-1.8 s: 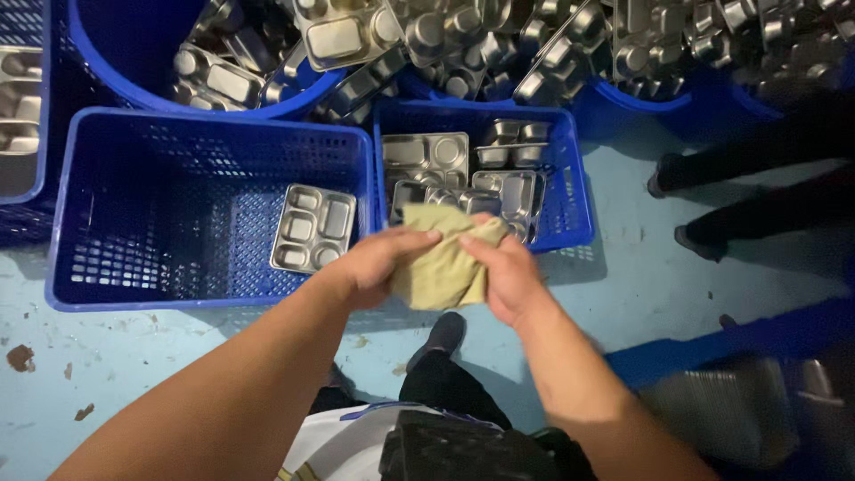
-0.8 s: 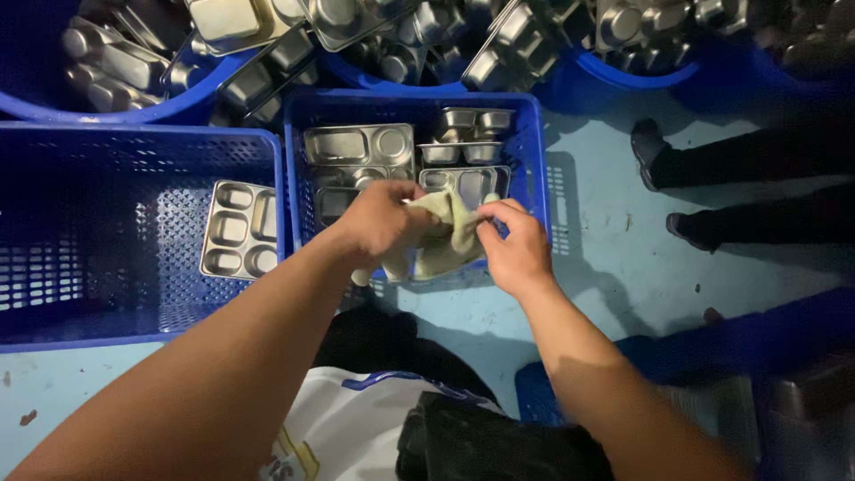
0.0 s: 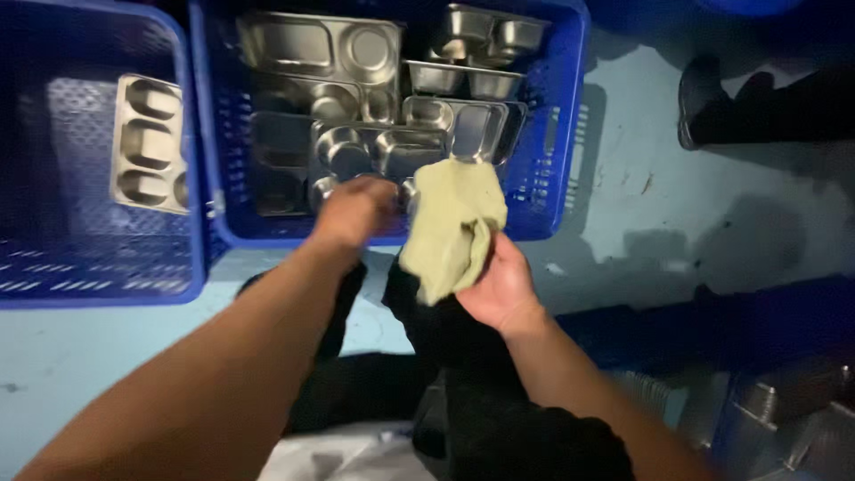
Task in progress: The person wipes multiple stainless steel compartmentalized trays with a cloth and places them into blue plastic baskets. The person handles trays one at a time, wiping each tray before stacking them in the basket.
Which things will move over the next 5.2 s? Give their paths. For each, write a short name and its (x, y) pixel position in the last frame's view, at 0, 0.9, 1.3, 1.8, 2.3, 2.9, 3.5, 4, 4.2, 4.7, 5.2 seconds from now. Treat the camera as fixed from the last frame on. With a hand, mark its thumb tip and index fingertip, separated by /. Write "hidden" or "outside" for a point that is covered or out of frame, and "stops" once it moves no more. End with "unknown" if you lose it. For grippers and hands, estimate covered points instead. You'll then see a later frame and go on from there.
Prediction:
pale yellow cloth: (452, 224) (477, 261) (433, 63) hidden outside (679, 469) outside outside outside outside (731, 396)
steel compartment tray: (378, 163) (434, 202) (394, 100) (445, 134) (507, 177) (475, 278) (499, 343) (442, 151) (462, 162) (530, 138) (471, 230)
left hand: (383, 191)/(391, 192) (490, 224)/(496, 205) (434, 87)/outside unknown
right hand: (485, 227)/(451, 219) (514, 183)/(469, 186) (488, 4)/outside unknown

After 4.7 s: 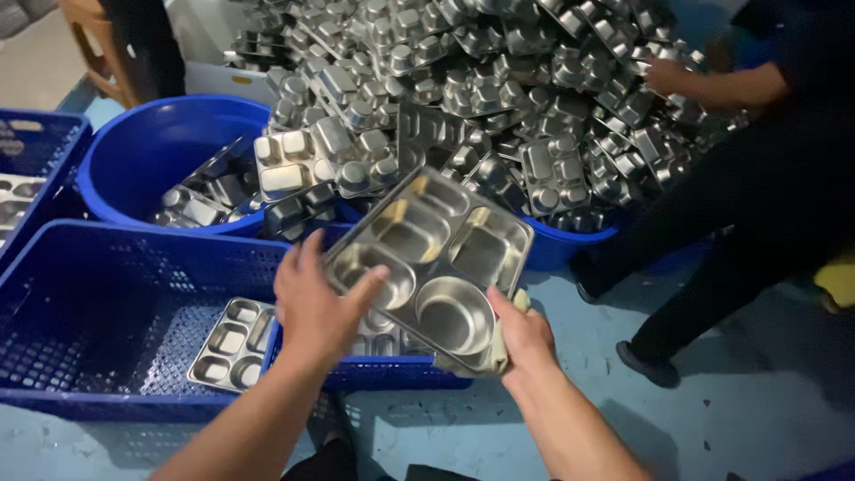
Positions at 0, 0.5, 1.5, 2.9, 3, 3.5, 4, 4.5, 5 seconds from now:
pale yellow cloth: (497, 341) (472, 294) (406, 316) (269, 421) (259, 411) (279, 427) (387, 389) (507, 379) (531, 408)
steel compartment tray: (430, 267) (412, 305) (422, 380) (251, 398) (242, 393) (264, 345) stops
left hand: (392, 288)/(360, 242) (358, 293)/(395, 285) (380, 291)/(396, 286) (166, 363)/(154, 370) (158, 361)/(150, 366) (169, 382)/(136, 396) (315, 378)/(296, 368) (461, 347)/(442, 338) (489, 307)/(486, 287)
right hand: (489, 288)/(477, 297) (473, 260)/(467, 279) (409, 273)/(387, 285) (271, 392)/(270, 399) (262, 387)/(263, 393) (281, 407)/(282, 412) (402, 374)/(399, 375) (519, 366)/(509, 370) (544, 393)/(540, 401)

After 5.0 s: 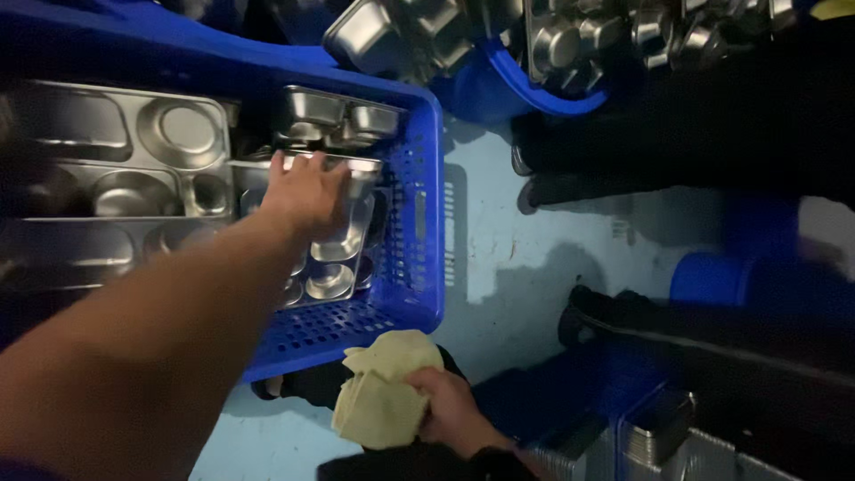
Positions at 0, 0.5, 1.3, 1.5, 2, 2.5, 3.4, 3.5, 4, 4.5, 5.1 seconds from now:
pale yellow cloth: (385, 390) (363, 310) hidden hidden outside hidden (298, 295) (251, 254) (183, 262) hidden outside
steel compartment tray: (307, 220) (297, 235) outside outside outside outside outside outside outside outside outside
left hand: (336, 216)/(337, 167) (354, 299)/(367, 259) unknown
right hand: (410, 372)/(405, 368) (398, 259)/(345, 261) unknown

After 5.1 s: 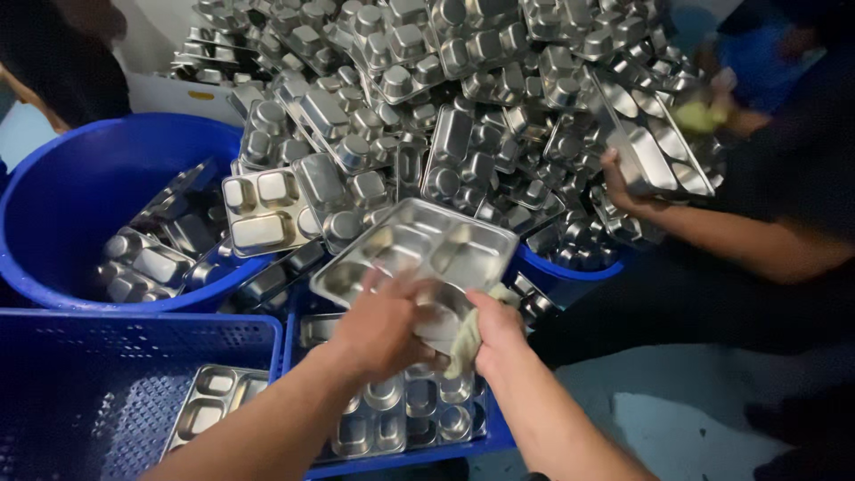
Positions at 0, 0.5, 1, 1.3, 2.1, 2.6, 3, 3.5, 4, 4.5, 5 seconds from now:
pale yellow cloth: (473, 331) (479, 303) (444, 258) (370, 332) (501, 194) (473, 198) (411, 228) (382, 295) (384, 358) (583, 394) outside
steel compartment tray: (417, 274) (416, 195) (403, 199) (394, 186) (382, 212) (428, 282) (439, 291) (430, 275) (413, 270) (378, 229) (295, 345)
left hand: (431, 364)/(441, 295) (347, 216)/(377, 206) (335, 206)/(369, 196) (312, 202)/(335, 186) (294, 216)/(337, 203) (345, 248)/(389, 255) (358, 240)/(396, 245) (344, 236)/(380, 243) (318, 260)/(362, 248) (227, 307)/(305, 263) (198, 431)/(205, 422)
right hand: (471, 284)/(461, 285) (495, 236)/(488, 252) (388, 325)/(422, 275) (369, 304)/(380, 281) (513, 162)/(498, 165) (448, 212)/(474, 196) (373, 260)/(396, 235) (343, 362)/(378, 307) (359, 386)/(358, 365) (610, 347)/(571, 333) (357, 457)/(357, 452)

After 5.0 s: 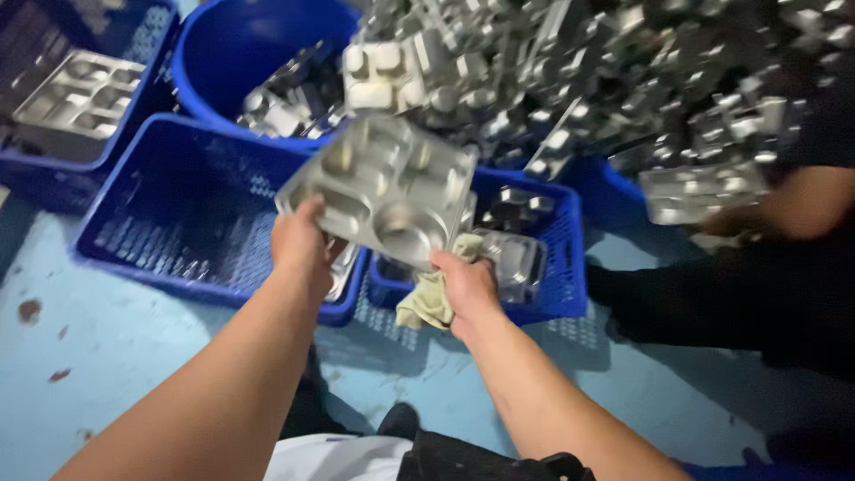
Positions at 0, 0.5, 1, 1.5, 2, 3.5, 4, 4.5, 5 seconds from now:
pale yellow cloth: (433, 291) (360, 325) (375, 335) (461, 315) (562, 309) (555, 141) (579, 129) (605, 124) (416, 183)
steel compartment tray: (379, 190) (329, 279) (324, 254) stops
steel compartment tray: (417, 243) (417, 243) (417, 243) (417, 243) (417, 243) (508, 167) (544, 102) (456, 122) (441, 128)
left hand: (315, 197)/(318, 199) (254, 265)/(260, 261) (274, 287)/(267, 285) (393, 288)/(382, 287) (506, 286)/(493, 284) (444, 138)/(441, 154) (435, 59)/(433, 72) (358, 74)/(393, 82) (378, 67)/(393, 74)
right hand: (432, 253)/(430, 255) (359, 291)/(355, 302) (380, 318)/(378, 324) (476, 310)/(469, 304) (573, 303)/(560, 301) (595, 123)/(581, 134) (642, 57)/(571, 77) (572, 135)/(572, 119) (416, 263)/(444, 142)

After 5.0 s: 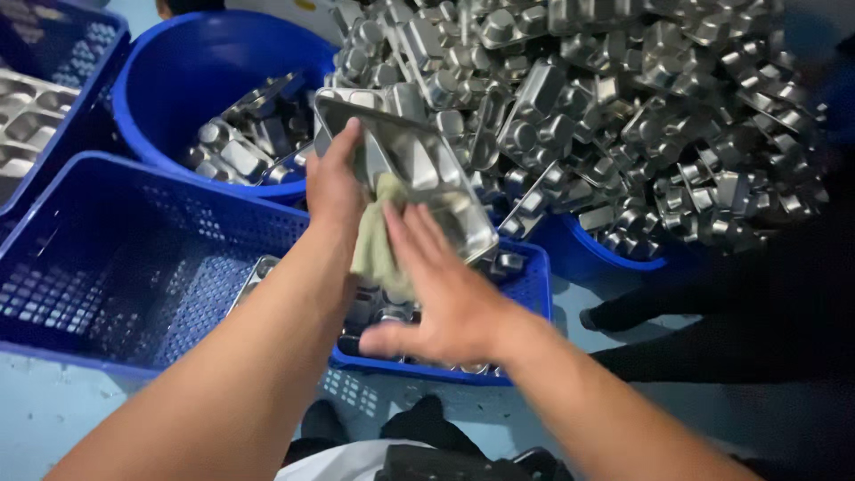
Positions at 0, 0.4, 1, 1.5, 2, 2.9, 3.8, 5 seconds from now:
pale yellow cloth: (379, 240) (419, 286) (522, 353) (500, 431) (457, 335) (476, 209) (615, 196) (505, 288)
steel compartment tray: (407, 187) (431, 230) (496, 292) (472, 314) (492, 359) (457, 311) (457, 279) (426, 252)
left hand: (347, 123)/(361, 130) (382, 158)/(381, 164) (479, 269)/(473, 252) (462, 305)/(453, 285) (445, 331)/(462, 307) (352, 227)/(417, 245) (355, 232)/(414, 234) (360, 225)/(389, 218)
right hand: (375, 326)/(410, 201) (419, 413)/(419, 293) (527, 306)/(493, 319) outside/(473, 452) (439, 405)/(460, 314) (482, 241)/(494, 202) (559, 209)/(582, 189) (465, 274)/(474, 283)

